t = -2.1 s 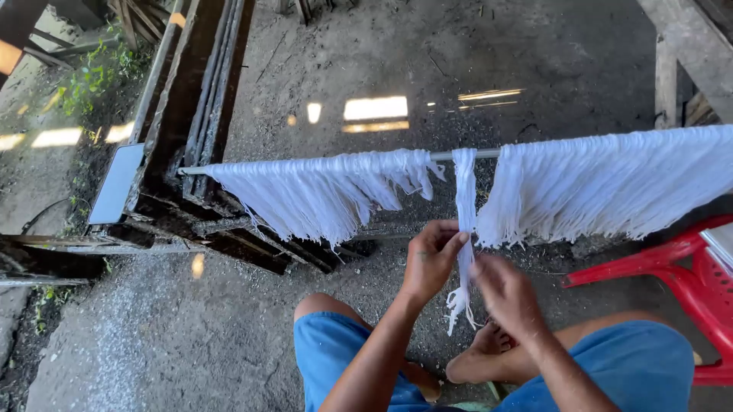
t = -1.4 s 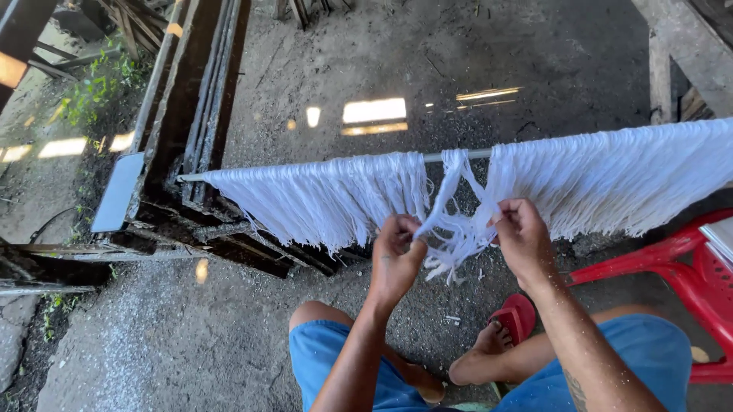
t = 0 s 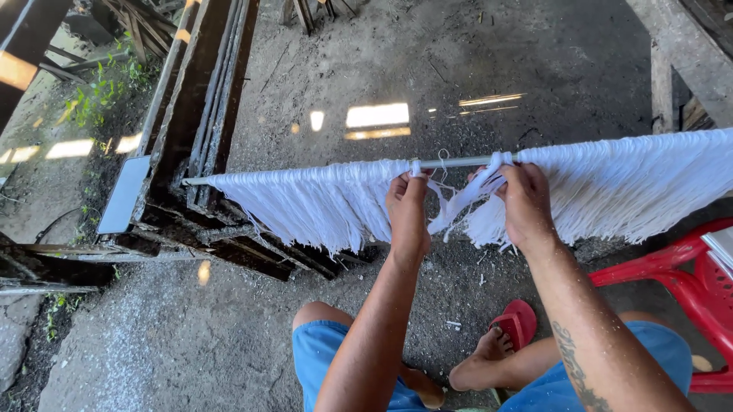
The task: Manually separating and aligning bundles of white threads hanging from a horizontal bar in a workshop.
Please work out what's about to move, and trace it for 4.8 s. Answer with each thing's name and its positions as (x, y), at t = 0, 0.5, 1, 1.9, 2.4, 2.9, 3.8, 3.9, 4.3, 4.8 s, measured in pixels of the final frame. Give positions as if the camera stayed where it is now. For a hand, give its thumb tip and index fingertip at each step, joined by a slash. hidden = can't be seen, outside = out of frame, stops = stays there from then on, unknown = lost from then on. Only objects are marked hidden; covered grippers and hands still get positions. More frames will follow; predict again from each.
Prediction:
thin white thread bundle: (421, 185) (438, 225) (446, 234) (443, 230) (432, 235) (414, 230) (429, 234) (435, 232) (439, 236) (429, 238)
thick white thread bundle: (481, 187) (477, 214) (496, 208) (488, 229) (482, 231) (502, 222) (474, 229) (470, 226) (474, 231) (461, 229)
left hand: (425, 174)/(420, 178) (444, 213)/(460, 233) (459, 284)/(471, 318) (468, 258)/(460, 258) (463, 263)/(461, 265) (430, 246)/(434, 247) (468, 265)/(457, 260) (483, 270)/(471, 262) (490, 281)/(477, 279) (466, 276)/(463, 276)
right hand: (491, 161)/(495, 171) (454, 237)/(448, 250) (477, 226)/(472, 238) (492, 251)/(491, 256) (479, 265)/(474, 270) (517, 252)/(517, 249) (455, 280)/(457, 309) (466, 291)/(474, 319) (482, 261)/(483, 262) (507, 266)/(498, 257)

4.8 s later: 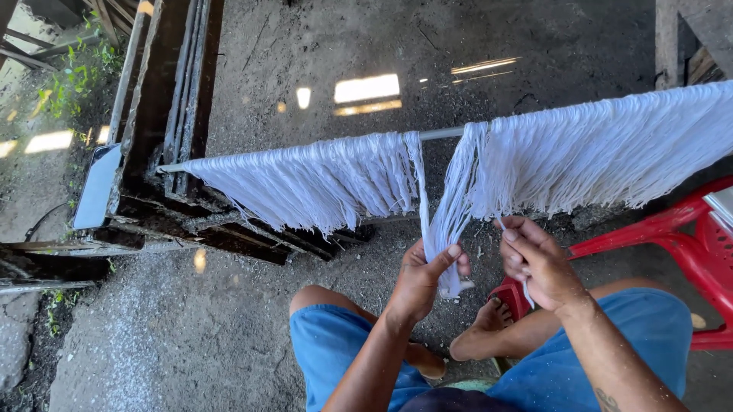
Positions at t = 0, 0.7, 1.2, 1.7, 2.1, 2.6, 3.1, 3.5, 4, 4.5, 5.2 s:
thin white thread bundle: (424, 209) (421, 210) (425, 210) (428, 210) (420, 209) (433, 206) (429, 206) (415, 204) (430, 200) (438, 200) (426, 210)
thick white thread bundle: (457, 198) (454, 199) (470, 199) (479, 197) (498, 192) (478, 194) (475, 194) (492, 190) (485, 190) (485, 191) (486, 185)
left hand: (464, 247)/(461, 247) (453, 249)/(451, 248) (458, 240)/(454, 246) (462, 243)/(458, 245) (444, 243)/(445, 249) (480, 229)/(473, 226) (465, 232)/(457, 233) (438, 219)/(444, 214) (465, 213)/(458, 226) (471, 208)/(470, 228) (436, 244)/(444, 253)
right hand: (506, 234)/(497, 225) (503, 227)/(486, 223) (463, 226)/(464, 227) (484, 228)/(485, 232) (505, 210)/(501, 221) (463, 233)/(464, 230) (475, 226)/(471, 224) (486, 221)/(487, 222) (475, 224)/(474, 227) (479, 226)/(479, 232) (486, 212)/(477, 215)

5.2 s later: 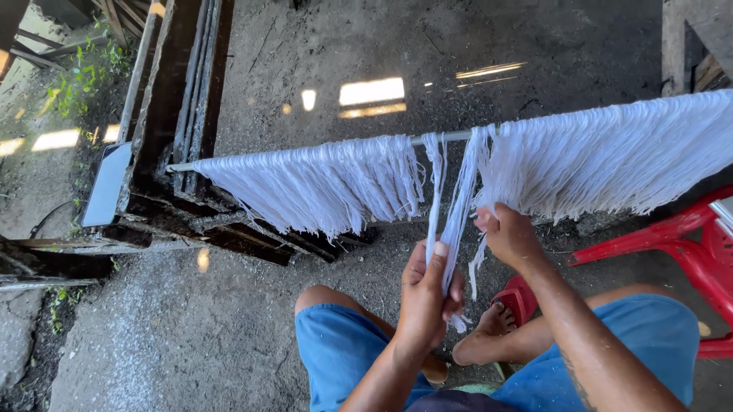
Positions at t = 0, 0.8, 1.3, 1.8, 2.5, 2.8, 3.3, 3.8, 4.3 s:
thin white thread bundle: (434, 213) (404, 211) (430, 215) (419, 212) (424, 215) (411, 214) (422, 216) (436, 208) (426, 214)
thick white thread bundle: (493, 189) (491, 200) (490, 177) (490, 203) (475, 201) (494, 203) (501, 207) (474, 202) (492, 208)
left hand: (444, 247)/(452, 256) (418, 233)/(420, 235) (448, 247)/(448, 269) (436, 242)/(441, 244) (453, 252)/(450, 256) (430, 247)/(430, 251) (446, 273)/(451, 280) (446, 249)/(441, 249) (415, 249)/(423, 257)
right hand: (492, 216)/(483, 219) (491, 215)/(481, 223) (486, 192)/(486, 188) (482, 237)/(475, 239) (450, 236)/(453, 242) (479, 240)/(475, 238) (487, 247)/(480, 241) (444, 235)/(446, 236) (478, 244)/(475, 252)

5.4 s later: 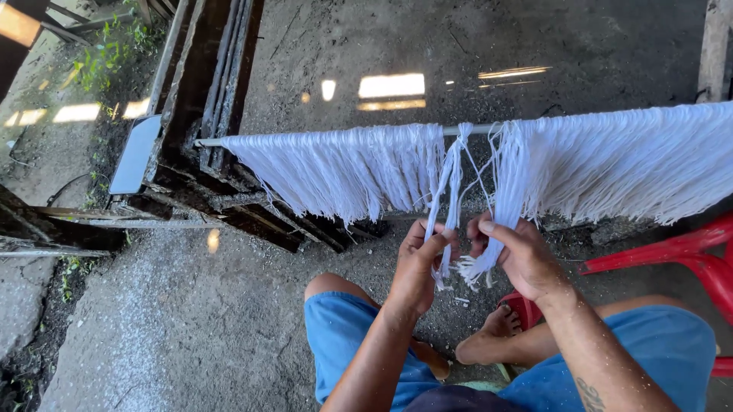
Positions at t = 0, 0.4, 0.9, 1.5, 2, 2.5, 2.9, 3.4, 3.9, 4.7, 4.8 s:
thin white thread bundle: (444, 204) (443, 200) (446, 206) (453, 207) (458, 205) (452, 206) (460, 206) (450, 204) stops
thick white thread bundle: (508, 197) (507, 195) (511, 199) (519, 194) (504, 197) (526, 192) (504, 197) (502, 195) (508, 196) (499, 190) (502, 185)
left hand: (449, 232)/(443, 233) (447, 226)/(448, 225) (441, 234)/(442, 239) (460, 244)/(459, 249) (459, 234)/(462, 241) (451, 241)/(458, 258) (470, 250)/(470, 251) (451, 246)/(451, 247) (442, 244)/(445, 247) stops
right hand: (483, 224)/(475, 226) (480, 227)/(476, 229) (486, 226)/(482, 237) (496, 222)/(494, 223) (470, 234)/(469, 240) (519, 212)/(505, 211) (465, 228)/(466, 233) (464, 230)/(463, 235) (480, 228)/(478, 236) (468, 208)/(459, 211) (464, 206)/(462, 203)

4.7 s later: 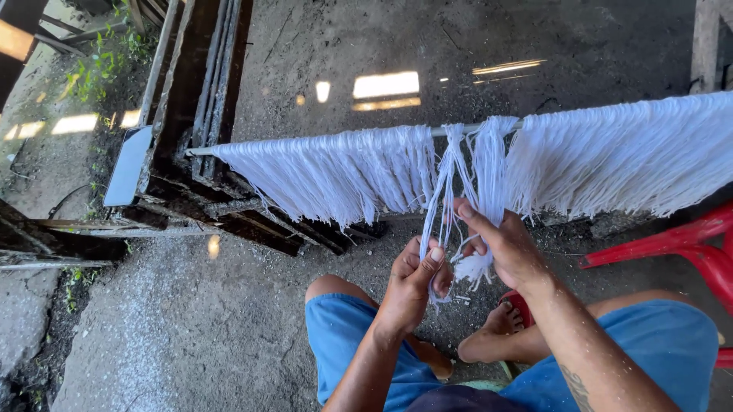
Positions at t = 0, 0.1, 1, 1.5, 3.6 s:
thin white thread bundle: (440, 206) (439, 202) (461, 185) (453, 180) hidden
left hand: (439, 249)/(442, 251) (438, 249)/(441, 251) (466, 199)/(468, 207) (457, 183)/(461, 192) (568, 208)/(576, 201)
right hand: (460, 208)/(452, 210) (456, 205)/(455, 203) (468, 214)/(469, 218) (469, 198)/(473, 199) unknown

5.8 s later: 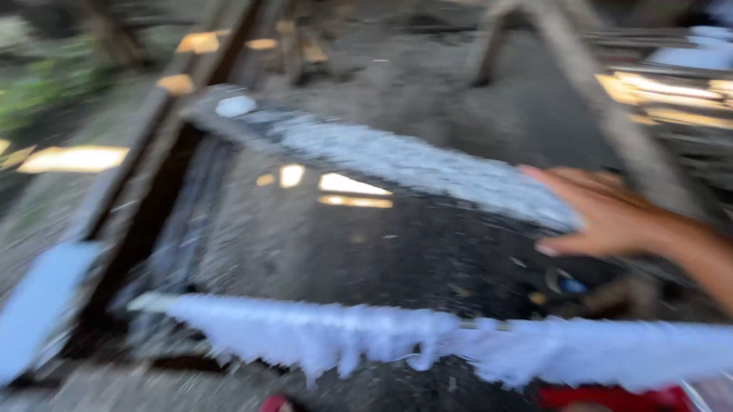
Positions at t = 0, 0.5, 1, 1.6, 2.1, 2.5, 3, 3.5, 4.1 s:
thin white thread bundle: (467, 346) (467, 346) (467, 346) (462, 347) (469, 386) (464, 391) (467, 392) (475, 389) (477, 353)
dark wooden plank with white crust: (429, 172) (429, 158) (473, 157) stops
right hand: (544, 247)/(523, 170) (545, 214)/(529, 143) (551, 265)/(550, 220) (452, 383)/(454, 385) (478, 398)/(473, 388) outside outside outside (498, 388)/(499, 368)

